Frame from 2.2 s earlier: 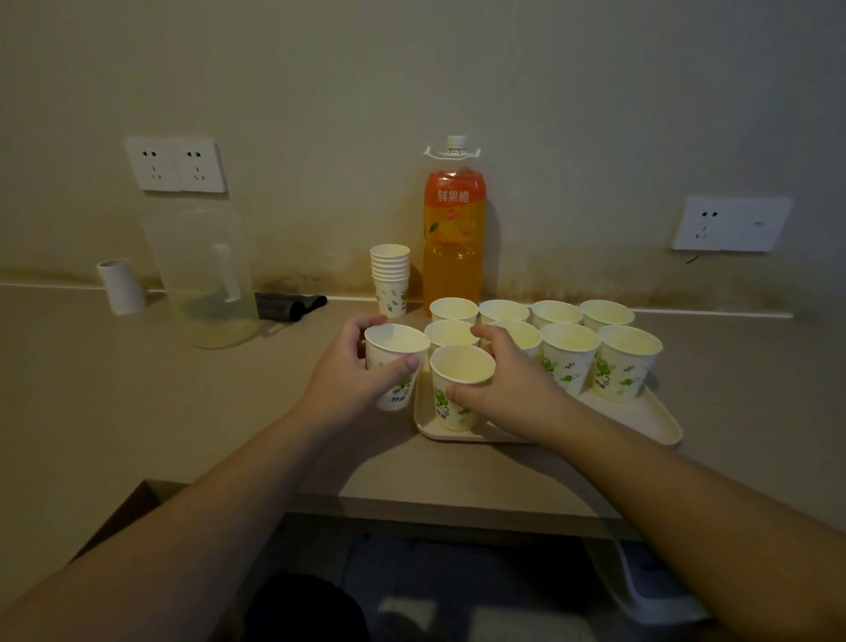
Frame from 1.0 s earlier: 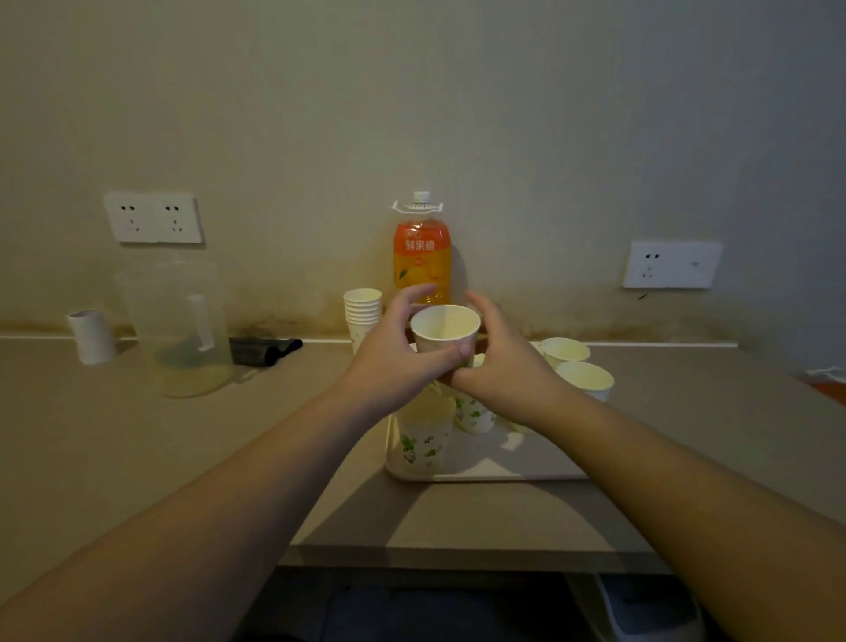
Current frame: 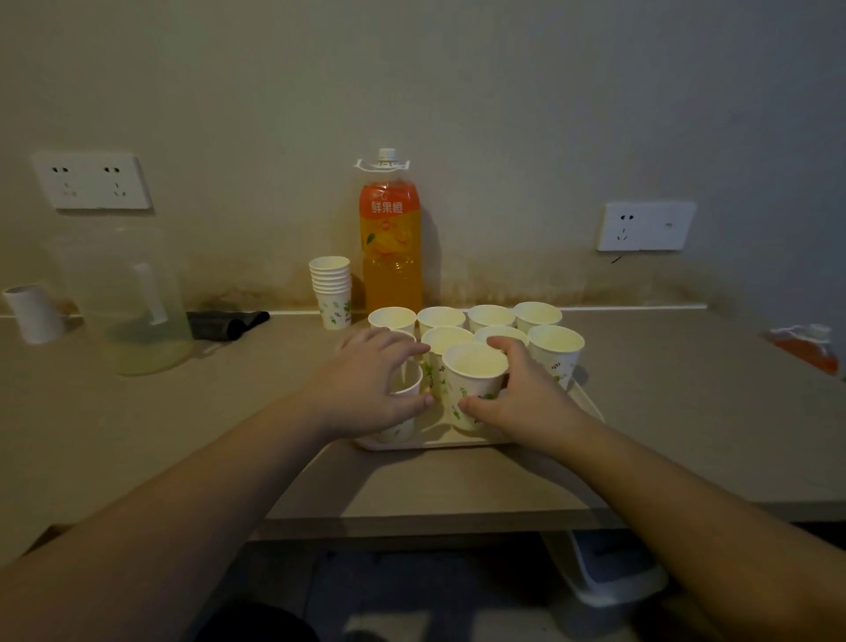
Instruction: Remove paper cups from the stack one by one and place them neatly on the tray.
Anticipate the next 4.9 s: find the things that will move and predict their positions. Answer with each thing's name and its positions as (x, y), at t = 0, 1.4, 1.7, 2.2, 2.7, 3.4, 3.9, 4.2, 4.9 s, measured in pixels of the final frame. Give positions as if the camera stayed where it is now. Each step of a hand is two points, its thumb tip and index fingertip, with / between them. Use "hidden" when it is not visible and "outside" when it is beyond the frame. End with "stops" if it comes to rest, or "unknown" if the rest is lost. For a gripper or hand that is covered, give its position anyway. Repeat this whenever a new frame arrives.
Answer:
paper cup with green leaf print: (472, 385) (456, 393) stops
stack of paper cups: (332, 291) (332, 291) (332, 291) (332, 291) (328, 285) (320, 283) (324, 296) (342, 280) (418, 256)
paper cup with green leaf print: hidden hidden hidden hidden hidden (334, 272) (352, 275) (369, 256) (509, 274)
left hand: (436, 391)/(430, 338) (438, 406)/(434, 336) (413, 338)/(394, 281) (317, 287)/(289, 249) (347, 294)/(302, 265) (347, 301)/(324, 256) (355, 317)/(337, 256) (377, 305)/(352, 234) (453, 258)/(397, 195)
right hand: (459, 399)/(487, 330) (443, 409)/(472, 327) (429, 354)/(453, 283) (337, 287)/(350, 241) (327, 281)/(328, 242) (319, 259)/(326, 239) (345, 261)/(343, 237) (352, 255)/(366, 224) (487, 266)/(516, 216)

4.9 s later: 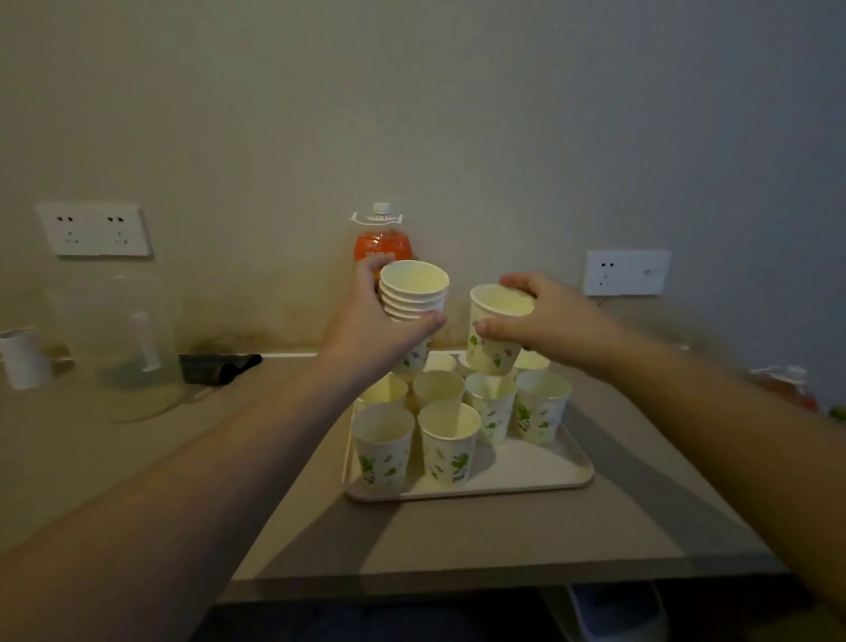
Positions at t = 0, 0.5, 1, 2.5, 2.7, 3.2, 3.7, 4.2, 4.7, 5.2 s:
stack of paper cups: (411, 311) (420, 329) (424, 336) (453, 353) (461, 332) (477, 327) (482, 327) (445, 313) (318, 321) (293, 322)
paper cup with green leaf print: (497, 328) (513, 421) (508, 439) (509, 441) (509, 441) (509, 441) (509, 441) (509, 441) (509, 441) hidden
paper cup with green leaf print: hidden hidden hidden (503, 340) (558, 330) (581, 426) (570, 441) (556, 456) (556, 456) hidden
left hand: (444, 313)/(392, 254) (450, 339)/(408, 284) (455, 346)/(412, 291) (480, 385)/(479, 307) (486, 363)/(466, 285) (503, 353)/(470, 277) (507, 356)/(473, 278) (471, 341)/(435, 269) (348, 317)/(309, 275) (265, 302)/(265, 302)
right hand: (477, 321)/(503, 272) (493, 424)/(513, 362) (489, 447)/(511, 380) (519, 330)/(525, 295) (565, 313)/(573, 274) (564, 415)/(575, 354) (555, 436)/(569, 376) (511, 377)/(523, 320) (334, 343)/(353, 268) (278, 327)/(308, 275)

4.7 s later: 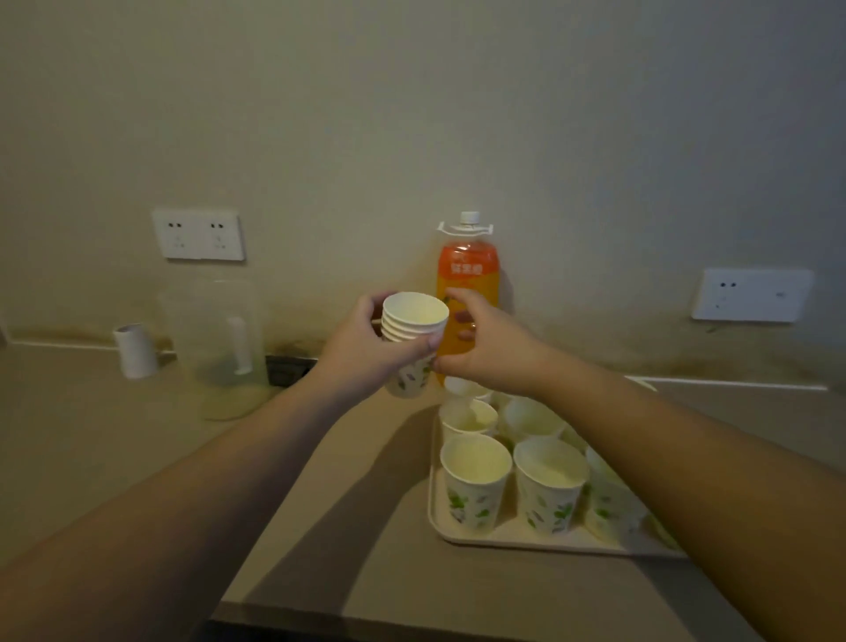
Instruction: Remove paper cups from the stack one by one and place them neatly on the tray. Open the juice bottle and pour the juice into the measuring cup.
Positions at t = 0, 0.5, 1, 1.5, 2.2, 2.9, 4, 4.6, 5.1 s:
stack of paper cups: (411, 340) (376, 333) (369, 339) (371, 342) (370, 335) stops
orange juice bottle: (468, 298) (468, 298) (468, 298) (468, 298) (468, 298) (446, 311) (302, 338) (294, 326) (294, 325)
white bottle cap: (469, 217) (469, 217) (469, 217) (469, 217) (469, 217) (447, 219) (295, 224) stops
left hand: (444, 338)/(401, 289) (352, 314)/(349, 312) (338, 315)/(359, 329) (356, 322)/(369, 330) (457, 323)/(422, 282) (447, 322)/(417, 289) (306, 326)/(265, 277) (305, 269)/(281, 240) (306, 267)/(285, 240)
right hand: (424, 364)/(446, 283) (362, 339)/(392, 285) (359, 347)/(380, 312) (368, 351)/(390, 311) (470, 303)/(491, 284) (451, 327)/(458, 288) (314, 314)/(337, 257) (264, 208)/(293, 211) (267, 210)/(299, 226)

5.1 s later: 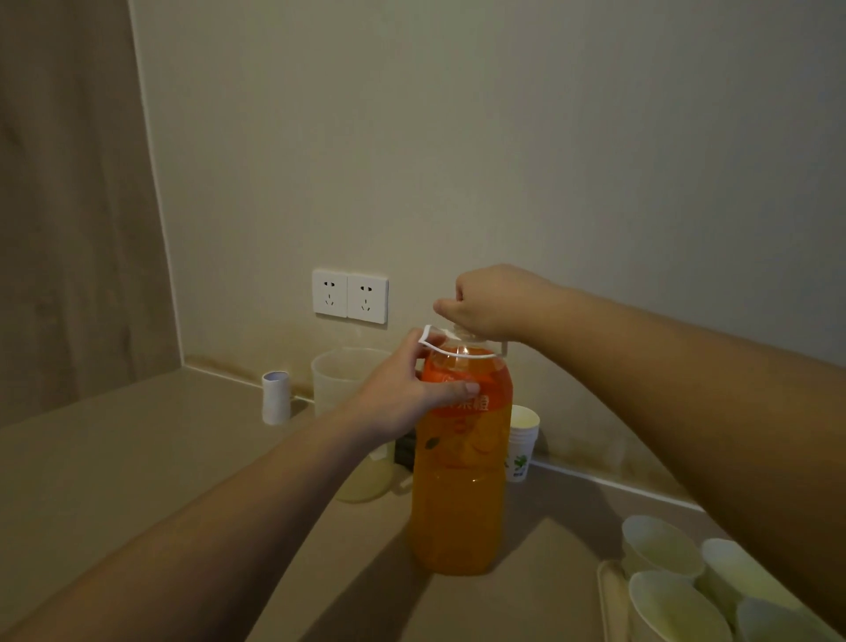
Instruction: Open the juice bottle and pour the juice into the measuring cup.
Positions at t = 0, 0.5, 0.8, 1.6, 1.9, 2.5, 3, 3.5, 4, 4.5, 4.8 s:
orange juice bottle: (461, 447) (460, 445) (460, 445) (459, 444) (459, 444) (459, 445) (459, 446) (460, 447) (462, 451) (477, 435) (484, 426)
white bottle cap: (464, 316) (464, 314) (465, 314) (464, 313) (464, 308) (466, 313) (466, 313) (467, 310) (545, 307) (549, 501) (557, 518)
left hand: (482, 376)/(452, 333) (478, 372)/(450, 331) (478, 374)/(451, 330) (477, 378)/(452, 333) (479, 375)/(451, 333) (481, 376)/(450, 332) (481, 376)/(452, 332) (482, 378)/(453, 334) (483, 379)/(451, 333) (496, 369)/(460, 329) (501, 364)/(466, 327)
right hand: (439, 300)/(468, 316) (440, 309)/(446, 311) (433, 310)/(459, 309) (436, 311)/(450, 303) (448, 312)/(445, 303) (436, 312)/(456, 301) (440, 310)/(455, 303) (451, 317)/(447, 311) (523, 313)/(528, 304) (547, 505)/(540, 487) (560, 521)/(556, 509)

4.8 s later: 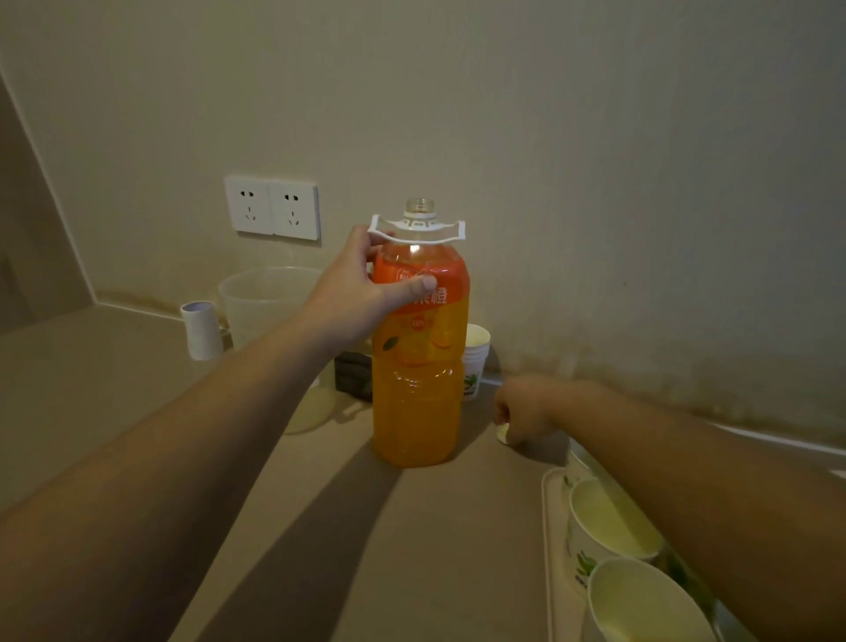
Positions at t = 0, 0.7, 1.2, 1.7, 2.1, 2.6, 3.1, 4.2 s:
orange juice bottle: (419, 343) (419, 348) (410, 351) (409, 353) (407, 350) (402, 355) (424, 354) (461, 355)
clear plastic measuring cup: (278, 344) (278, 344) (280, 341) (302, 356) (288, 384) (282, 386) (278, 399) (258, 407)
left hand: (437, 270)/(398, 229) (414, 285)/(360, 227) (318, 359)/(310, 373) (296, 333)/(291, 356) (228, 344)/(216, 385) (210, 351)/(208, 382) (197, 357)/(195, 398) (169, 368)/(174, 405)
right hand: (508, 436)/(505, 424) (432, 353)/(444, 276) (394, 357)/(431, 289) (400, 384)/(433, 298) (395, 377)/(424, 306) (386, 370)/(414, 302) (416, 384)/(422, 292) (458, 384)/(409, 295)

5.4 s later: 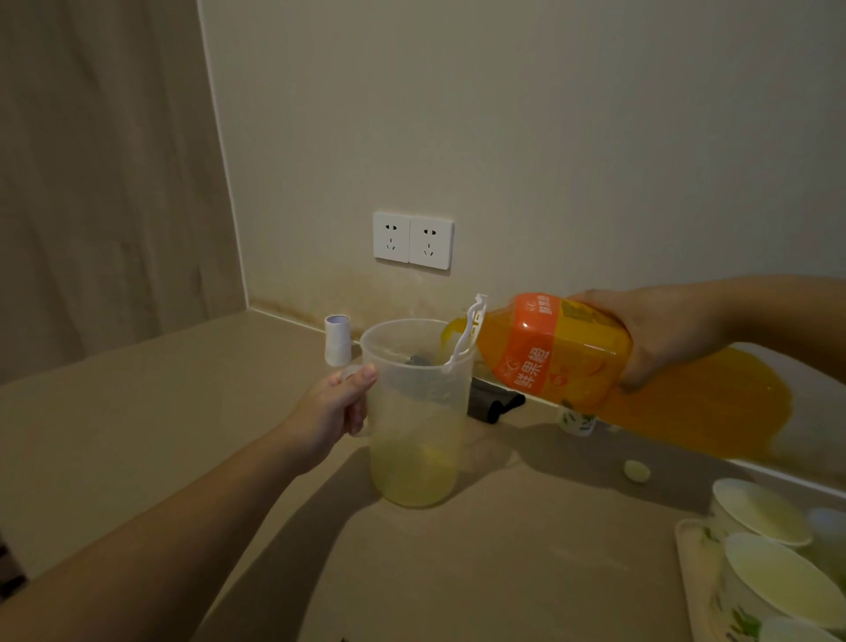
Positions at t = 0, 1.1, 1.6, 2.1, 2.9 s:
orange juice bottle: (621, 371) (630, 357) stops

